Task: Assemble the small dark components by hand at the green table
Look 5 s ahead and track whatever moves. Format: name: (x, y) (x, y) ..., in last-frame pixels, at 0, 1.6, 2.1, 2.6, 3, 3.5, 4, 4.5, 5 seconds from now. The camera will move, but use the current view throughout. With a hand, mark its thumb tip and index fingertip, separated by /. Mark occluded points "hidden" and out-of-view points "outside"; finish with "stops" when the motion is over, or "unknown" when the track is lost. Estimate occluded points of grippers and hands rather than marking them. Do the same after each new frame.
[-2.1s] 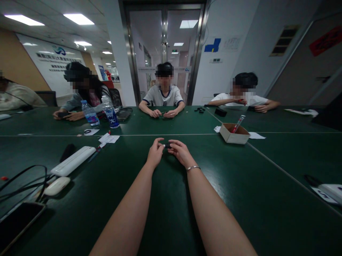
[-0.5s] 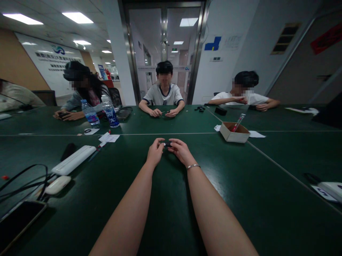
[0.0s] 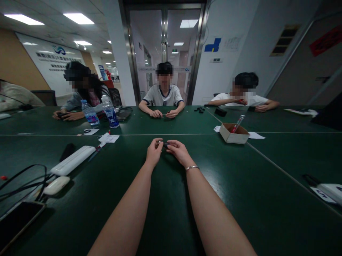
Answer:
small black component with silver end: (165, 144) hidden (235, 181) (170, 146) (168, 146) stops

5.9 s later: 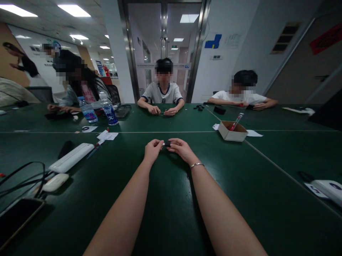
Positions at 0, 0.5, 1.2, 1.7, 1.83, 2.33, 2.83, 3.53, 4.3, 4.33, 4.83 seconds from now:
left hand: (163, 141)/(163, 144) (162, 141)/(162, 141) (163, 143)/(162, 140) (161, 143)/(163, 140) (161, 142)/(163, 141) (161, 143)/(163, 141) (161, 142)/(163, 141) (163, 143)/(165, 142) (175, 136)/(178, 138) (179, 152)/(181, 153) unknown

